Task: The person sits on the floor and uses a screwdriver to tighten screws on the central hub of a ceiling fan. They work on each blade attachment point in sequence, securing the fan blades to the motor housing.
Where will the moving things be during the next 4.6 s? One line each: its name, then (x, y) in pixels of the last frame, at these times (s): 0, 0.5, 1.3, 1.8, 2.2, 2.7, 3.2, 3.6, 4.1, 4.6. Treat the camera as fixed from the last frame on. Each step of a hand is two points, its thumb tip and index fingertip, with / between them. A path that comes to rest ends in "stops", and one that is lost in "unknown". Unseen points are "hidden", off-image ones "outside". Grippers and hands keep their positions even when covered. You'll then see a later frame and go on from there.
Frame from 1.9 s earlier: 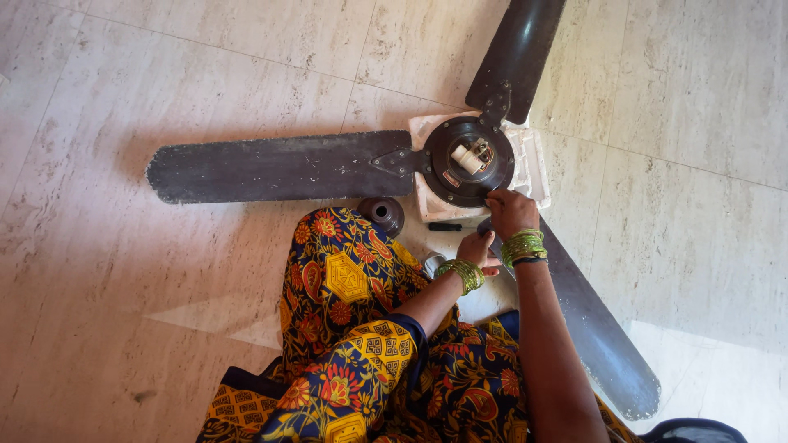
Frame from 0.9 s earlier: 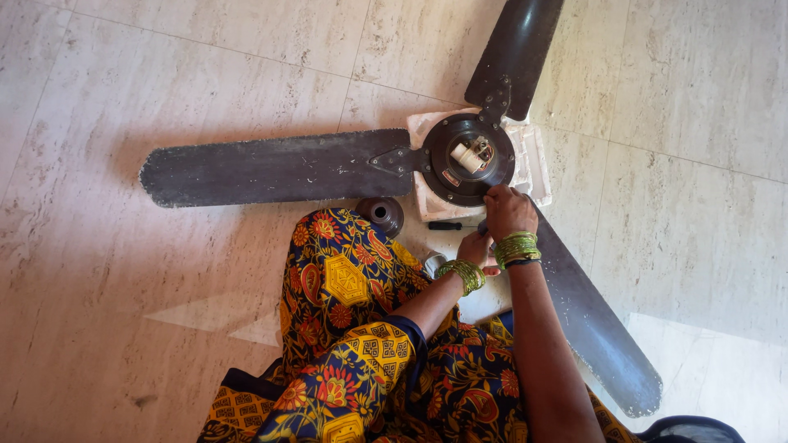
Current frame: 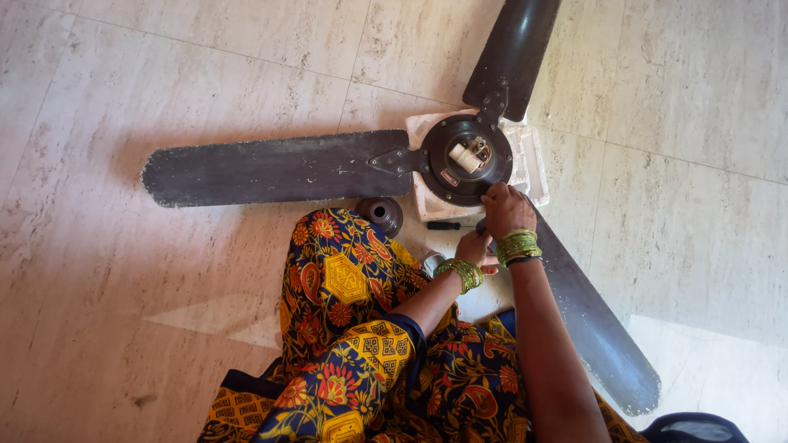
small black-handled screwdriver: (451, 225) (451, 225) (451, 225) (454, 228) (457, 230) (471, 193) (517, 189) stops
left hand: (490, 230)/(494, 235) (493, 228)/(495, 236) (495, 235)/(494, 244) (380, 153)/(384, 150) (393, 167)/(390, 165) (398, 170)/(395, 168) (396, 170)/(396, 168) (400, 175)/(392, 145) (402, 181)/(399, 153) (402, 181)/(400, 153)
right hand: (483, 195)/(492, 194) (482, 196)/(492, 193) (481, 197)/(491, 202) (435, 239)/(425, 222) (438, 246)/(433, 234) (470, 188)/(472, 179) (531, 181)/(531, 170) (532, 185)/(528, 171) stops

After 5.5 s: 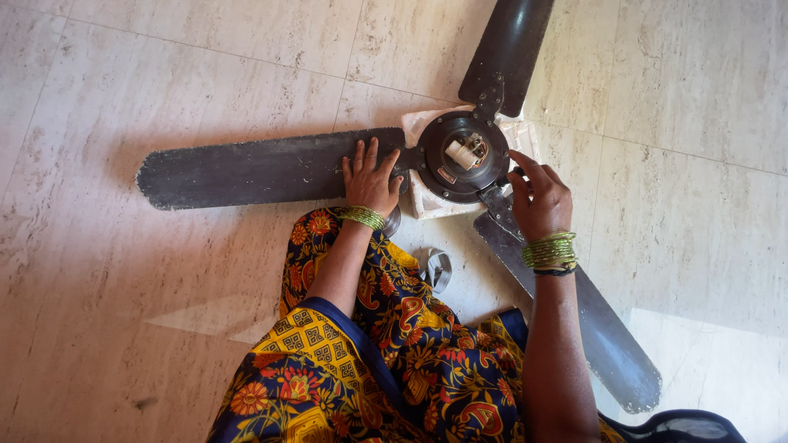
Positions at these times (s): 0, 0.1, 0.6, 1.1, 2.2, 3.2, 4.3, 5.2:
left hand: (400, 180)/(397, 150) (399, 180)/(396, 150) (399, 179)/(396, 150) (407, 182)/(408, 151) (411, 192)/(411, 159) stops
right hand: (515, 175)/(514, 154) (510, 173)/(509, 160) (514, 174)/(511, 155) (511, 177)/(503, 159) (507, 179)/(508, 161) (512, 176)/(509, 159) (512, 176)/(508, 163) (504, 183)/(502, 168)

